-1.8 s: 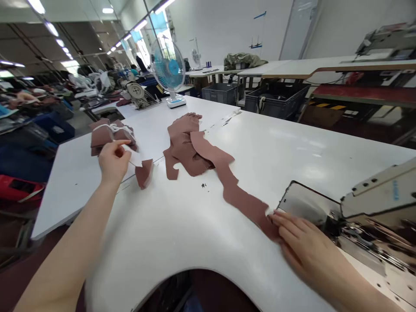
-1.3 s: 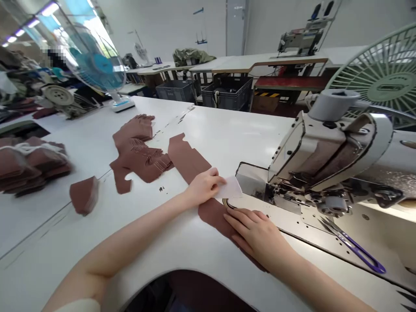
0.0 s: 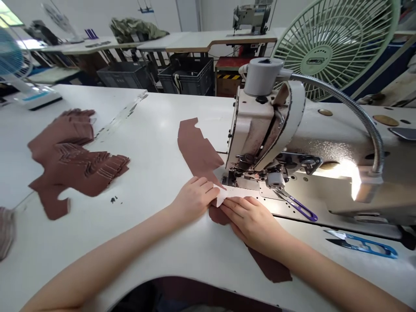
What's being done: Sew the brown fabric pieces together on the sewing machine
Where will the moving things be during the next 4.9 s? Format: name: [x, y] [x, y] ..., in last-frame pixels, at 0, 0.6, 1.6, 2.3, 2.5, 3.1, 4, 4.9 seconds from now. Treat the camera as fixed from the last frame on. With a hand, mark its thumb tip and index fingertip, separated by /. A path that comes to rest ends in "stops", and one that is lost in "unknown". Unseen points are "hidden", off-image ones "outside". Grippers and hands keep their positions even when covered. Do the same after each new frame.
long brown fabric piece: [211, 176] [214, 177] [215, 169] [213, 163] [213, 162] [213, 162] [218, 217] [213, 208]
small brown fabric piece with white back: [221, 197] [223, 197] [229, 188] [232, 186] stops
left hand: [208, 192]/[212, 196] [216, 198]/[225, 196] [223, 192]/[228, 188] [227, 188]/[232, 185] [225, 187]/[230, 187] [220, 186]/[226, 188] [224, 184]/[224, 191] [225, 181]/[225, 188]
right hand: [232, 217]/[220, 207] [236, 217]/[222, 206] [239, 207]/[227, 198] [244, 201]/[232, 191] [243, 201]/[232, 190] [240, 204]/[231, 193] [230, 210]/[222, 209] [204, 224]/[212, 195]

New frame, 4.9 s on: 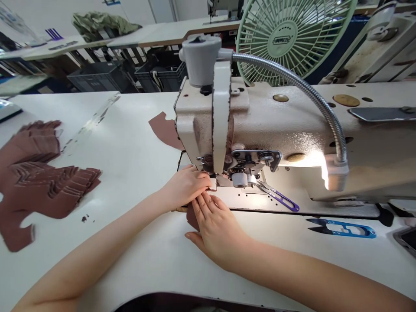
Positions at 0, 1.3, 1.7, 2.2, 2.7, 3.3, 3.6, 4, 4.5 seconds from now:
long brown fabric piece: [192, 214] [189, 142] [185, 156] hidden hidden hidden hidden hidden hidden
small brown fabric piece with white back: [213, 184] hidden [204, 170] hidden hidden hidden hidden hidden hidden
long brown fabric piece: hidden hidden hidden hidden hidden outside [80, 198] [156, 220] [182, 195]
small brown fabric piece with white back: hidden hidden hidden hidden hidden outside outside [159, 196] [181, 180]
left hand: [203, 182]/[205, 190] [200, 168]/[208, 172] [191, 177]/[186, 160] outside/[180, 301] outside outside outside [143, 203]/[163, 195] [164, 187]/[175, 189]
right hand: [183, 233]/[191, 199] [189, 208]/[191, 185] [201, 205]/[194, 192] unknown

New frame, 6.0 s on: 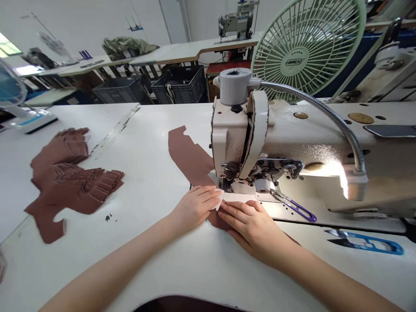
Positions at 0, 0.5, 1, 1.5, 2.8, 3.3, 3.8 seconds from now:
long brown fabric piece: [207, 178] [207, 170] [206, 167] [206, 169] [210, 224] [206, 216] [208, 164]
small brown fabric piece with white back: [219, 199] [227, 191] [227, 189] [227, 190] [227, 190] [227, 189] hidden
left hand: [212, 201]/[221, 201] [221, 195]/[228, 194] [219, 190]/[226, 191] [217, 193]/[222, 196] [220, 193]/[223, 198] [219, 187]/[220, 196] [218, 183]/[223, 187]
right hand: [228, 226]/[217, 212] [241, 211]/[228, 202] [240, 210]/[226, 201] [240, 217]/[223, 203] [209, 234]/[210, 208] [200, 232]/[204, 205] [202, 216]/[206, 193]

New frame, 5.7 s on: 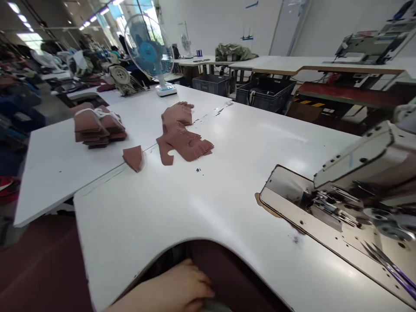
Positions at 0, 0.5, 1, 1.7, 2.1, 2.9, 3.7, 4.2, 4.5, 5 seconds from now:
long brown fabric piece: hidden [178, 135] [210, 153] [268, 194] [279, 191] [287, 184] [290, 175] [292, 175] [292, 173] [292, 172]
small brown fabric piece with white back: hidden [134, 154] [109, 143] [263, 180] [281, 166] [297, 208] [304, 201] stops
left hand: [199, 308]/[223, 302] [144, 159]/[133, 156] [111, 142]/[109, 134] [255, 193]/[258, 186] [270, 159]/[280, 167] [288, 203]/[292, 212] [294, 199]/[299, 205] [295, 199]/[303, 205] [297, 197]/[301, 203] [299, 198]/[296, 202]

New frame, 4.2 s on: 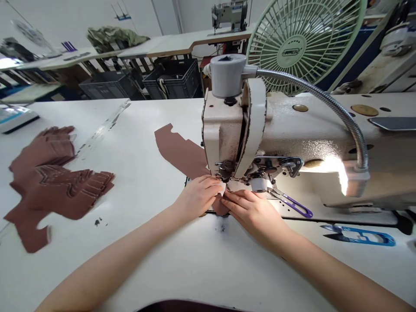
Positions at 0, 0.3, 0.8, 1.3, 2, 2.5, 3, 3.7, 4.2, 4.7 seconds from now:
long brown fabric piece: [202, 169] [201, 166] [199, 166] [217, 206] [205, 231] [206, 220] [201, 207] [204, 148] [207, 164] [201, 177]
left hand: [213, 191]/[223, 191] [214, 188]/[221, 189] [214, 189]/[216, 193] [215, 191]/[218, 192] [214, 193]/[216, 197] [219, 188]/[221, 192] [212, 183]/[219, 187] [215, 183]/[220, 185] [202, 167]/[212, 159] [193, 165]/[191, 150]
right hand: [232, 207]/[222, 200] [231, 206]/[221, 198] [234, 212]/[222, 202] [222, 217]/[220, 197] [213, 219]/[212, 211] [201, 235]/[205, 202] [197, 226]/[201, 196] [198, 221]/[199, 196] unknown

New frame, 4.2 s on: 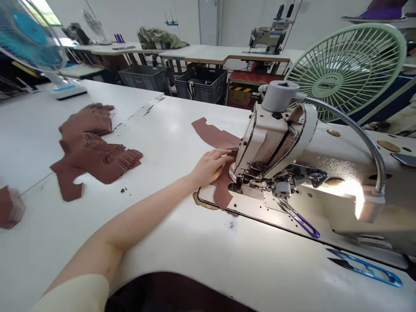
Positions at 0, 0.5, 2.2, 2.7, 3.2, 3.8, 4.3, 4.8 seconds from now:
long brown fabric piece: hidden hidden [53, 161] [55, 158] [149, 218] [215, 194] [223, 170] [225, 170]
small brown fabric piece with white back: hidden hidden outside outside [28, 158] [221, 186] [227, 192] [229, 193]
left hand: [222, 166]/[231, 162] [214, 163]/[214, 149] [15, 207]/[0, 204] [5, 204]/[5, 199] outside/[20, 160] [210, 187]/[213, 189] [218, 194]/[224, 198] [220, 195]/[229, 199]

